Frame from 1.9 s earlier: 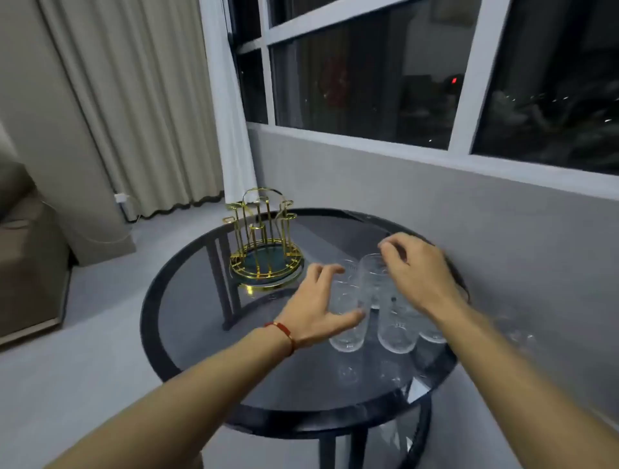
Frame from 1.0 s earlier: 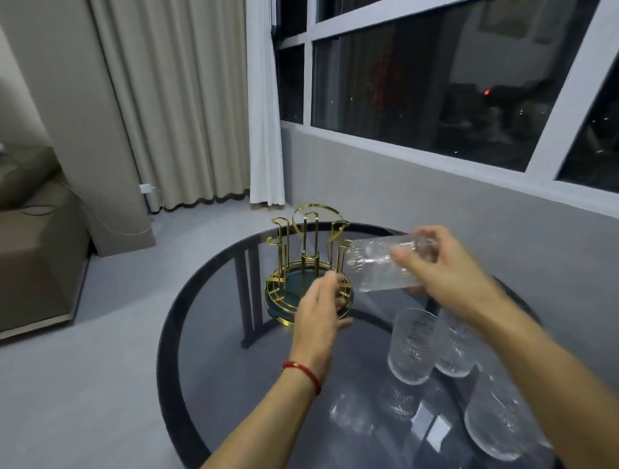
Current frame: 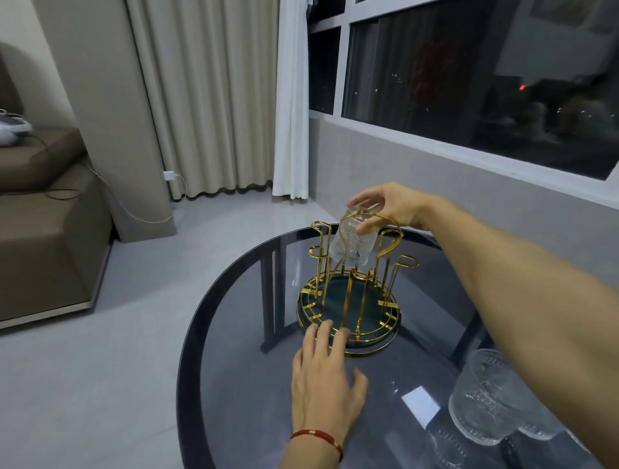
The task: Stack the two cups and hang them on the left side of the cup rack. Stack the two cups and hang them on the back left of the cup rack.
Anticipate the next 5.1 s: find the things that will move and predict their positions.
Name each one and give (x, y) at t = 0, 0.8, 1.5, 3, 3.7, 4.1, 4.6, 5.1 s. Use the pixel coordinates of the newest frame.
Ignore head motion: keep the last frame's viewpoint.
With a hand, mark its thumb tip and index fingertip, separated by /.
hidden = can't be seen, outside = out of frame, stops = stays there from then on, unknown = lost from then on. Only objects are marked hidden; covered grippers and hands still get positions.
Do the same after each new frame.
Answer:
clear textured glass cup: (487, 397) (487, 397) (477, 393) (340, 183) (322, 240) (320, 248) stops
left hand: (358, 365)/(348, 326) (380, 368)/(372, 340) (522, 390)/(449, 344) (382, 374)/(373, 343) (373, 377)/(374, 343) (372, 377)/(373, 344) (391, 381)/(382, 348) outside
right hand: (355, 230)/(348, 207) (447, 238)/(429, 234) (548, 427)/(539, 401) (345, 153)/(368, 140) (312, 236)/(314, 203) (317, 242)/(309, 208) (457, 277)/(440, 257) outside

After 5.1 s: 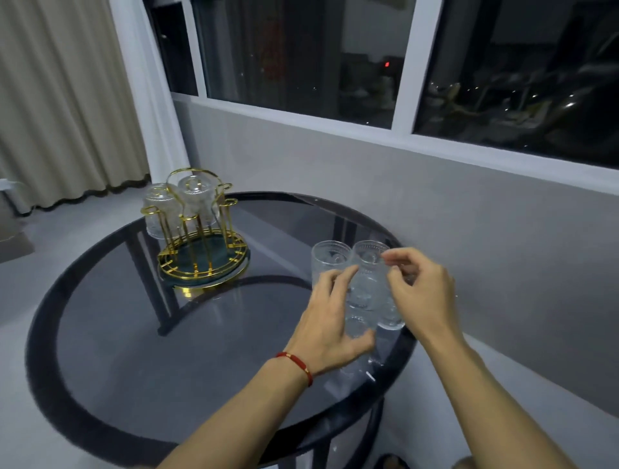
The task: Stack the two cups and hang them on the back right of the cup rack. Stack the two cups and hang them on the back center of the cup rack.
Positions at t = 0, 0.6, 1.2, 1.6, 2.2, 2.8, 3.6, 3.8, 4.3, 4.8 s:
clear textured glass cup: (359, 308) (300, 279) (273, 265) (277, 195) (235, 178) (227, 200) stops
clear textured glass cup: (331, 264) (331, 264) (331, 264) (331, 264) (331, 264) (331, 264) (331, 264) (331, 264) (329, 269) (320, 279)
left hand: (372, 327)/(356, 265) (304, 272)/(277, 248) (221, 273)/(222, 275) (237, 294)/(222, 269) (235, 293)/(221, 266) (234, 296)/(222, 269) (234, 293)/(221, 275) (247, 295)/(231, 277) (342, 278)/(314, 252) (344, 280)/(308, 252)
right hand: (395, 271)/(380, 259) (339, 289)/(331, 283) (280, 250)/(281, 252) (272, 181)/(300, 169) (222, 174)/(247, 149) (232, 205)/(221, 173) (265, 195)/(250, 181) (277, 202)/(266, 203) (358, 245)/(342, 234) (354, 254)/(335, 250)

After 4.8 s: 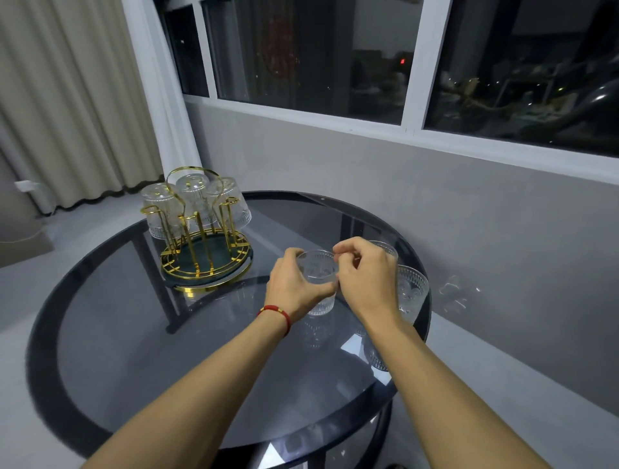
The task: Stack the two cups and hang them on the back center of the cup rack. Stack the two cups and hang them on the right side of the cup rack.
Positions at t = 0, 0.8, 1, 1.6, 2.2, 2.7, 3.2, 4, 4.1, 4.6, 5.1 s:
clear textured glass cup: (318, 281) (277, 262) (263, 231) (154, 199) (160, 233) stops
clear textured glass cup: (409, 293) (409, 293) (409, 293) (409, 293) (409, 293) (409, 293) (409, 293) (358, 326) (345, 318) (292, 272) (246, 190)
left hand: (342, 283)/(306, 253) (210, 280)/(210, 270) (220, 290)/(215, 266) (224, 296)/(217, 267) (220, 298)/(216, 270) (224, 299)/(214, 269) (331, 314)/(323, 271) (365, 319)/(337, 273) (358, 312)/(331, 270) (251, 249)/(261, 251) (233, 294)/(222, 264)
right hand: (352, 256)/(332, 251) (285, 246)/(282, 253) (265, 210)/(270, 215) (130, 180)/(150, 152) (147, 220)/(163, 212) (201, 229)/(198, 205) (398, 268)/(425, 248) (336, 345)/(350, 303) (320, 347)/(330, 301) (302, 260)/(297, 263) (240, 180)/(275, 152)

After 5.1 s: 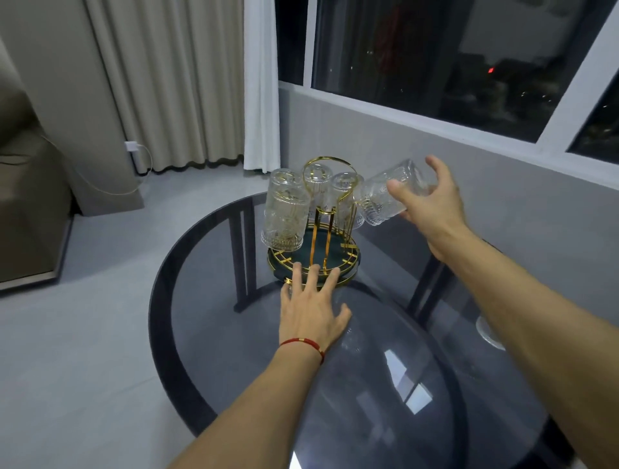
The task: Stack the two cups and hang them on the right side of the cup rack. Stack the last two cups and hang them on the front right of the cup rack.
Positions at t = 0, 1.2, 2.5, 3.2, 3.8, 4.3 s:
clear textured glass cup: (391, 192) (358, 234) (358, 234) (358, 234) (358, 234) hidden
clear textured glass cup: (490, 332) (490, 332) (432, 301) (366, 220) (320, 226) (322, 233)
left hand: (345, 300)/(335, 265) (339, 303)/(331, 265) (441, 298)/(405, 272) (321, 289)/(317, 275) (308, 299)/(313, 281) (305, 299)/(313, 285)
right hand: (389, 180)/(427, 154) (369, 257)/(393, 208) (422, 327)/(434, 280) (365, 211)/(392, 182) (305, 204)/(321, 189) (306, 208)/(323, 203)

